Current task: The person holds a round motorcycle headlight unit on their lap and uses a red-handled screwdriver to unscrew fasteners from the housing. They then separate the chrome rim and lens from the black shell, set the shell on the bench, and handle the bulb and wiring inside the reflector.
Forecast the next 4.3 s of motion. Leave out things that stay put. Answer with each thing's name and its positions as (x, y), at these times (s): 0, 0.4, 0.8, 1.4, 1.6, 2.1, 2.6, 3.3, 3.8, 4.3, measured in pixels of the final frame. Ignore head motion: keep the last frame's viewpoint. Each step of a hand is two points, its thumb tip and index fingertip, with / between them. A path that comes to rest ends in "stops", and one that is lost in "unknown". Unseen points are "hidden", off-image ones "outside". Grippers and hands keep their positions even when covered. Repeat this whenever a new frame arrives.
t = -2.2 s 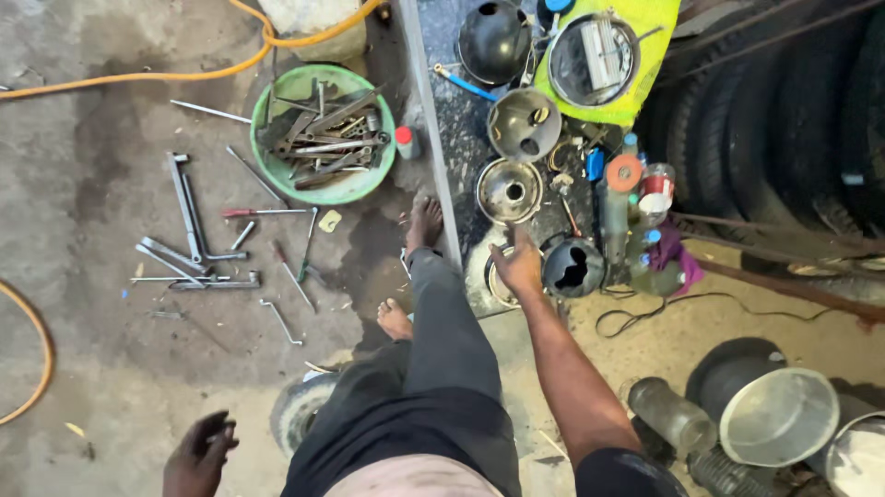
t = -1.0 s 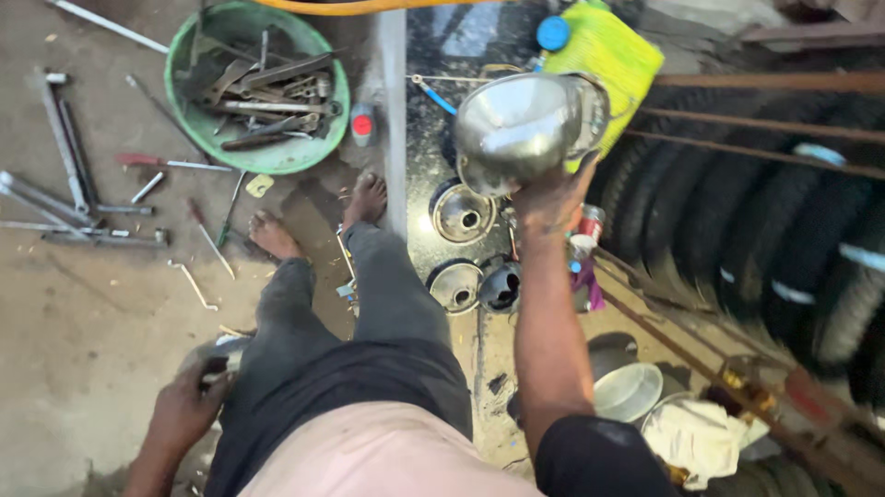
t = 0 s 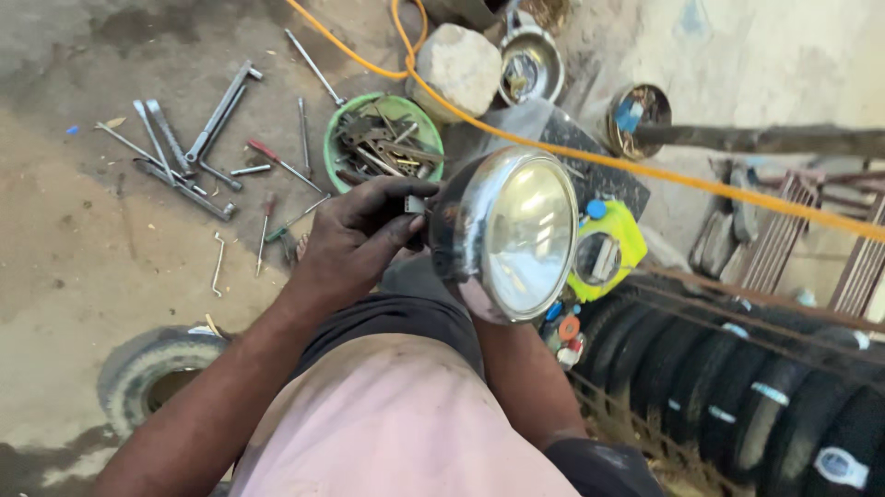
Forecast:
round black headlight with chrome rim: (503, 235) (490, 178) (488, 157) (454, 109) (457, 122) (401, 184) (400, 199) (406, 184) (368, 175) (430, 232)
left hand: (415, 219)/(430, 186) (373, 173)/(396, 149) (373, 148)/(388, 161) (348, 145)/(362, 156) (333, 141)/(363, 150) (294, 153)/(356, 142) (295, 162)/(358, 156) (314, 167)/(325, 126) (283, 165)/(334, 158) (361, 210)/(382, 215)
right hand: (495, 214)/(452, 197) (463, 173)/(424, 163) (479, 169)/(441, 172) (492, 151)/(422, 136) (515, 162)/(443, 135) (500, 216)/(449, 180) (504, 225)/(451, 183) (496, 194)/(438, 169) (407, 244)/(408, 209) (468, 276)/(475, 247)

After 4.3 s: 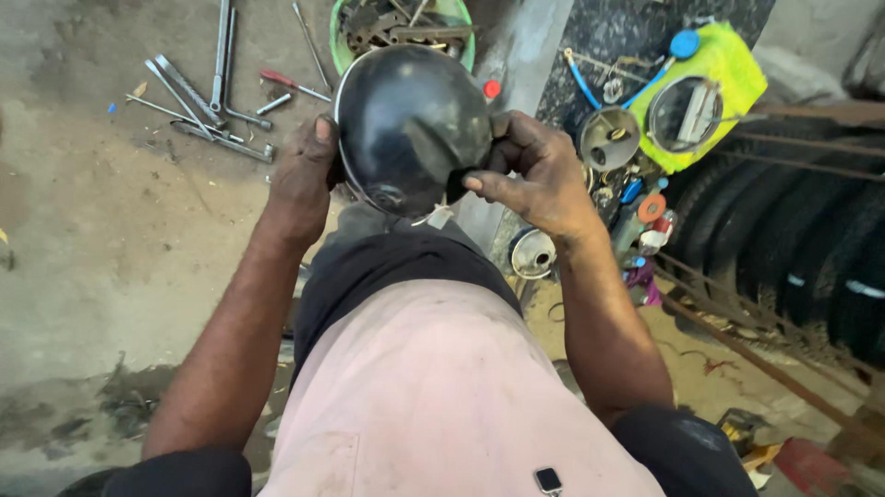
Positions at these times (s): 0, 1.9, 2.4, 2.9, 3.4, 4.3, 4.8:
round black headlight with chrome rim: (412, 130) (354, 305) (354, 267) (418, 229) (452, 215) (442, 214) (414, 214)
red-handled screwdriver: hidden hidden (629, 242) (627, 289) (709, 295) (653, 264) (633, 272)
removable steel screwdriver blade: hidden hidden (661, 223) (639, 231) (586, 249) (542, 240) (525, 241)
left hand: (319, 121)/(361, 120) (352, 237)/(347, 269) (339, 214)/(360, 222) (398, 192)/(433, 171) (401, 183)/(468, 153) (392, 184)/(458, 149) (359, 182)/(429, 148)
right hand: (468, 177)/(475, 136) (591, 223)/(598, 210) (608, 238)/(644, 227) (622, 287)/(639, 292) (771, 310)/(806, 299) (692, 265)/(728, 272) (664, 279)/(695, 273)

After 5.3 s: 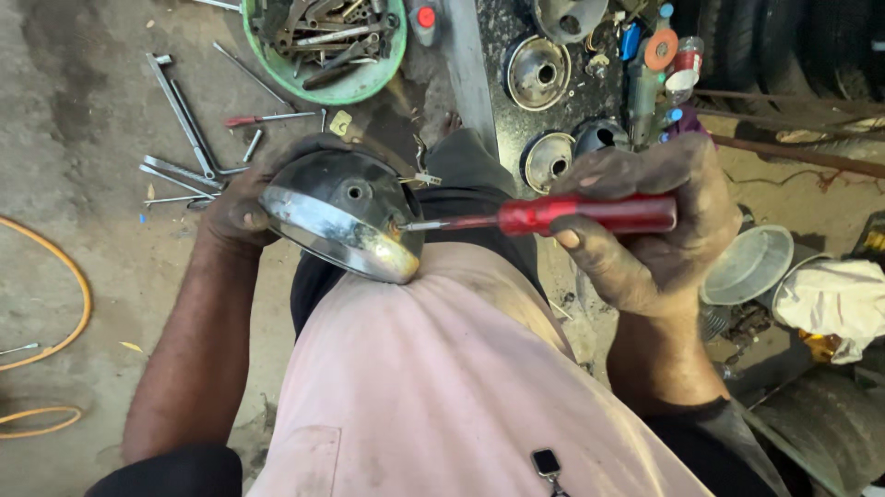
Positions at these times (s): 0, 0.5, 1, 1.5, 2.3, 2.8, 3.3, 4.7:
round black headlight with chrome rim: (344, 215) (369, 212) (381, 221) (386, 219) (383, 224) (381, 224) (381, 230) (327, 343)
red-handled screwdriver: (546, 217) (609, 183) (632, 291) (608, 268) (616, 241) (628, 252) (617, 238) (683, 237)
removable steel screwdriver blade: (422, 225) (458, 224) (465, 235) (457, 229) (457, 235) (457, 232) (457, 239) hidden
left hand: (250, 222)/(339, 143) (262, 199)/(376, 120) (292, 195)/(374, 131) (304, 180)/(389, 133) (302, 193)/(395, 134) (297, 191)/(394, 137) (299, 197)/(393, 140) (340, 184)/(415, 194)
right hand: (571, 238)/(623, 189) outside/(725, 153) outside/(735, 317) outside/(706, 324) outside/(727, 272) outside/(723, 297) outside/(719, 239) (783, 285)/(636, 238)

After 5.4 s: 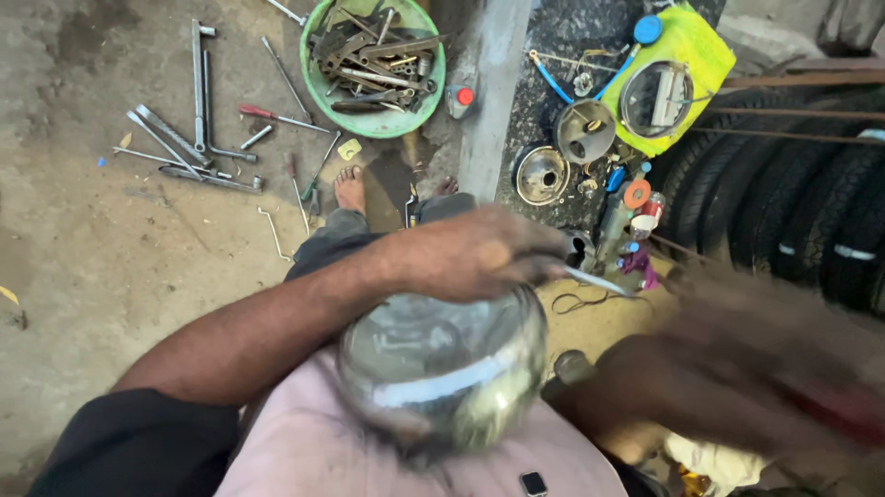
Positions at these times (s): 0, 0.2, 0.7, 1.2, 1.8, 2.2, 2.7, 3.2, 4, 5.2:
round black headlight with chrome rim: (442, 366) (437, 352) (439, 372) (435, 377) (434, 337) (411, 346) (353, 316) (372, 324) (380, 318) (376, 325)
red-handled screwdriver: (788, 387) (697, 311) (574, 207) (520, 238) (534, 235) (509, 241) (695, 327) (677, 459) (670, 440) (680, 320)
removable steel screwdriver blade: (597, 282) (544, 252) (462, 278) (450, 269) (458, 208) (432, 211) (588, 314) (516, 384) (486, 347) (471, 305)
left hand: (545, 269)/(539, 262) (509, 251)/(511, 245) (512, 280)/(551, 260) (501, 283)/(538, 262) (495, 245)/(524, 222) (472, 252)/(501, 227) (321, 225)/(387, 212) (421, 236)/(427, 234) (431, 225)/(432, 222) (427, 292)/(462, 280)
right hand: (880, 412)/(762, 362) outside (606, 195)/(600, 182) (561, 217)/(533, 207) (562, 250)/(552, 216) (524, 250)/(514, 214) (790, 362)/(745, 324) outside outside/(756, 479) outside/(686, 310)

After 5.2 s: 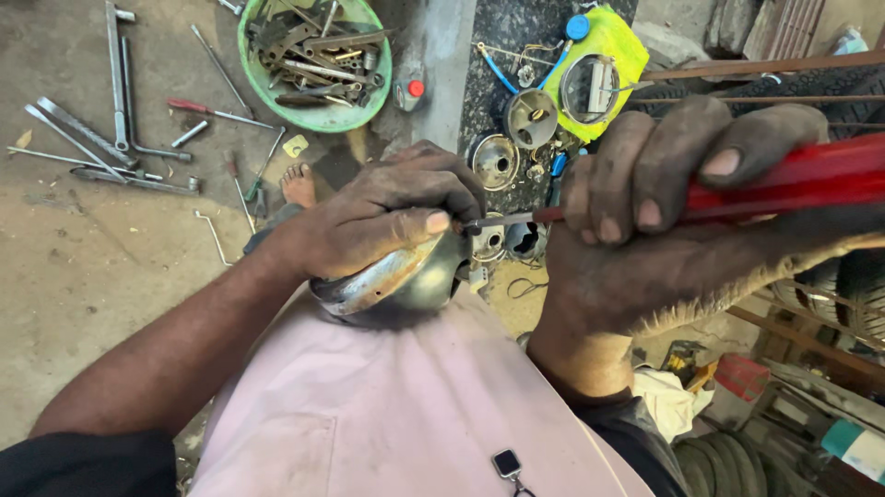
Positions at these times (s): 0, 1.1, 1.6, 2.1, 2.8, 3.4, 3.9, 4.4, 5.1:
round black headlight with chrome rim: (391, 269) (388, 268) (390, 267) (387, 260) (401, 250) (432, 239) (371, 265) (300, 299) (251, 388)
red-handled screwdriver: (691, 196) (662, 189) (620, 138) (609, 140) (578, 78) outside (325, 25) (63, 108) (65, 193)
removable steel screwdriver blade: (501, 221) (486, 214) (484, 203) (474, 203) (467, 172) (394, 168) (341, 165) (197, 234) (171, 328)
left hand: (445, 226)/(467, 223) (424, 225)/(451, 227) (427, 223)/(446, 225) (423, 217)/(443, 219) (427, 192)/(444, 189) (421, 176)/(424, 170) (334, 207)/(352, 175) (219, 254)/(236, 214) (186, 361)/(236, 296)
right hand: outside/(696, 187) (848, 228)/(663, 178) (790, 127)/(631, 133) (753, 156)/(623, 139) (739, 3)/(595, 49) outside outside outside outside

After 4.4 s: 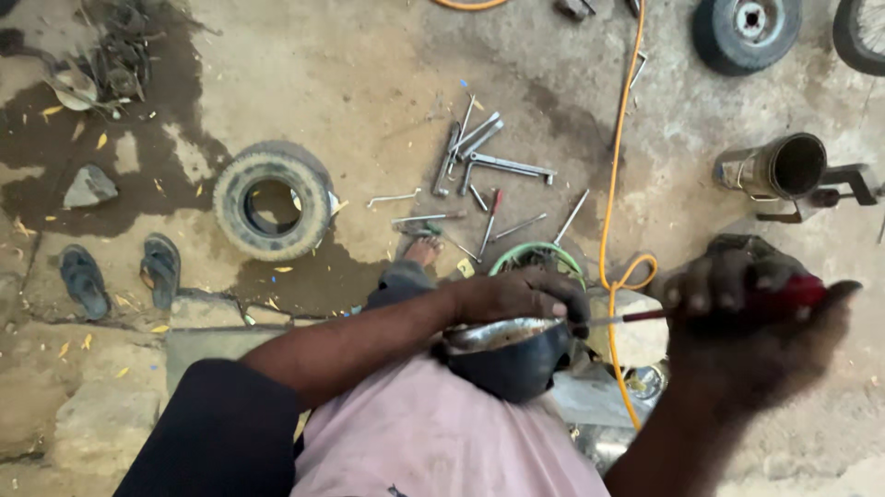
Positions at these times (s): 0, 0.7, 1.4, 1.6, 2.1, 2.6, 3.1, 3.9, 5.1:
round black headlight with chrome rim: (506, 356) (512, 351) (483, 271) (472, 253) (481, 255) (501, 284) (518, 296) (503, 308) (486, 286)
red-handled screwdriver: (705, 306) (722, 336) (635, 145) (612, 115) (610, 95) (623, 137) (637, 151) (599, 161) (585, 233)
removable steel screwdriver blade: (600, 322) (601, 332) (557, 208) (548, 180) (548, 171) (561, 207) (570, 223) hidden hidden
left hand: (563, 317)/(579, 327) (558, 324)/(573, 345) (524, 215)/(544, 231) (502, 192)/(523, 208) (503, 190)/(527, 200) (542, 231)/(546, 227) (557, 244)/(563, 238) (535, 251)/(545, 238) (527, 207)/(528, 213)
right hand: (868, 289)/(761, 302) (875, 320)/(779, 334) (740, 21)/(676, 79) outside/(669, 33) (704, 22)/(635, 30) (724, 69)/(648, 101) (709, 107)/(654, 115) (644, 145)/(581, 156) (553, 238)/(565, 219)

